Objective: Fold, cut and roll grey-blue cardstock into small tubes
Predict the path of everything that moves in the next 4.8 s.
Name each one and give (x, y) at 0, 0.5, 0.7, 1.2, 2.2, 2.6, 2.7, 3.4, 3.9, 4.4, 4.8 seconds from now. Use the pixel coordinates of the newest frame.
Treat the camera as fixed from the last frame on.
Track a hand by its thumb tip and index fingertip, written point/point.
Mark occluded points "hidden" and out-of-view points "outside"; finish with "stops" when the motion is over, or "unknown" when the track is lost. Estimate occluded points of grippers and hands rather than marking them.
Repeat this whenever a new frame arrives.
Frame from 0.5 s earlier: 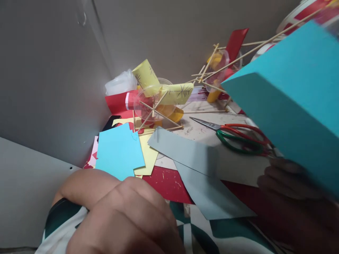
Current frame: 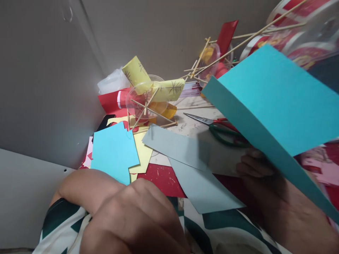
creased turquoise cardstock sheet: hidden (252, 133) (215, 144) (199, 157) (203, 177) (202, 160) (201, 159) (217, 159) (216, 161) (213, 177) (224, 140)

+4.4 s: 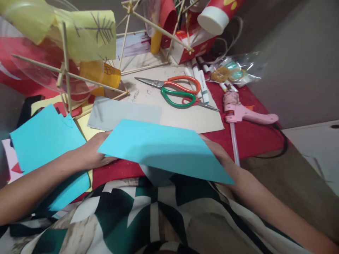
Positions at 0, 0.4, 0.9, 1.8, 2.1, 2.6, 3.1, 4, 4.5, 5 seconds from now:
creased turquoise cardstock sheet: (162, 147) (167, 106) (167, 106) (164, 105) (165, 105) (166, 105) (162, 103) (162, 111) stops
left hand: (125, 157)/(129, 155) (135, 128)/(135, 104) (141, 120)/(135, 111) (139, 124)/(125, 90) (139, 119)/(127, 90) (134, 120)/(139, 105) (152, 142)/(167, 126) (153, 143)/(162, 126) stops

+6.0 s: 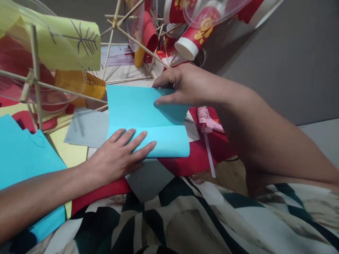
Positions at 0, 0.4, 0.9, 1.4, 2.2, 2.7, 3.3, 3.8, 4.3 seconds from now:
creased turquoise cardstock sheet: (148, 123) (146, 136) (148, 137) (151, 128) (247, 91) (208, 110) (184, 122) (161, 141) (146, 142)
grey-blue cardstock strip: (89, 127) (89, 127) (89, 127) (89, 127) (89, 127) (110, 137) (47, 144) (50, 162) outside
grey-blue cardstock strip: hidden hidden hidden hidden hidden hidden (82, 158) (59, 167) hidden
left hand: (141, 160)/(153, 144) (140, 159)/(151, 142) (138, 160)/(153, 145) (138, 160)/(150, 139) (77, 140)/(77, 130) (79, 133)/(75, 122) outside outside outside
right hand: (155, 104)/(148, 95) (161, 129)/(146, 124) (163, 130)/(145, 124) (197, 117)/(211, 82) (281, 133)/(313, 120) unknown

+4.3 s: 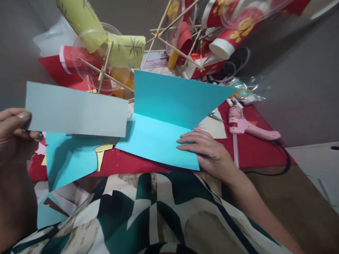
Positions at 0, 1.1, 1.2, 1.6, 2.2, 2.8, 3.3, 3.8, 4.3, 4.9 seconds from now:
creased turquoise cardstock sheet: (167, 123) (175, 117) (172, 118) (163, 133) (171, 111) (165, 115) (162, 114) (164, 112) (168, 110) (169, 111)
grey-blue cardstock strip: (77, 110) (161, 145) (160, 147) (148, 149) (147, 142) (143, 143) (143, 143) (145, 143) (155, 142) (156, 142)
left hand: (34, 123)/(30, 116) (133, 135)/(128, 134) (134, 136)/(128, 135) (126, 133)/(123, 134) unknown
right hand: (187, 149)/(178, 149) (208, 138)/(208, 117) (209, 144)/(203, 127) (167, 164)/(158, 146) (167, 162)/(155, 147) (154, 159)/(148, 143) (157, 161)/(147, 143) (159, 161)/(150, 142) (201, 151)/(194, 142) (179, 139)/(191, 148)

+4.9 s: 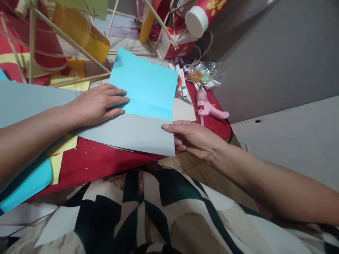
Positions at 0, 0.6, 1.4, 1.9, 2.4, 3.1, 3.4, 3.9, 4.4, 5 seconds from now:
creased turquoise cardstock sheet: (146, 93) (162, 93) (170, 103) (178, 102) (164, 101) (146, 129) (147, 126) (173, 114) (180, 108) (191, 102)
grey-blue cardstock strip: (132, 133) (141, 109) (134, 113) (133, 119) (125, 122) (84, 157) (93, 151) (120, 134) (133, 123) (132, 123)
red and green scissors: (179, 88) (179, 88) (179, 88) (179, 88) (179, 88) (179, 88) (154, 74) (191, 55) (283, 86) (167, 98)
left hand: (124, 112)/(129, 104) (65, 45)/(75, 50) (128, 117)/(132, 120) (118, 115)/(121, 125) (125, 121)/(128, 118) (89, 142)/(94, 145) (94, 140)/(95, 138) (120, 130)/(121, 128) (134, 123)/(134, 124) (136, 123)/(139, 123)
right hand: (160, 127)/(172, 135) (170, 127)/(174, 127) (160, 132)/(161, 133) (153, 135)/(157, 141) (145, 138)/(142, 144) (185, 89)/(181, 85) (162, 89)/(164, 83) (189, 75)/(202, 69) (234, 91)/(233, 105) (148, 121)/(146, 113)

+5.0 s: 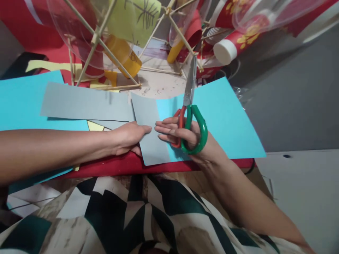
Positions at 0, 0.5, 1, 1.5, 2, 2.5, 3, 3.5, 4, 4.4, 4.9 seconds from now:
creased turquoise cardstock sheet: (212, 120) (200, 123) (196, 122) (196, 122) (196, 123) (195, 126) (202, 125) (213, 121) stops
grey-blue cardstock strip: (150, 129) (145, 131) (146, 131) (147, 129) (147, 132) (146, 133) (143, 133) (151, 128) (149, 128) stops
red and green scissors: (188, 113) (167, 115) (161, 118) (160, 117) (158, 118) (154, 121) (164, 113) (183, 105) stops
left hand: (154, 130)/(156, 131) (133, 129)/(141, 129) (134, 126)/(141, 132) (138, 124)/(145, 130) (139, 119)/(142, 129) (137, 122)/(141, 132) (134, 111)/(134, 117) (151, 148)/(152, 123) stops
right hand: (166, 130)/(165, 123) (160, 132)/(161, 124) (162, 132)/(160, 125) (160, 130)/(161, 125) (162, 129)/(161, 125) (159, 130)/(162, 125) (159, 128)/(160, 123) (162, 120)/(163, 119) (163, 120)/(164, 120) (163, 120)/(164, 120) (162, 122)/(163, 120)

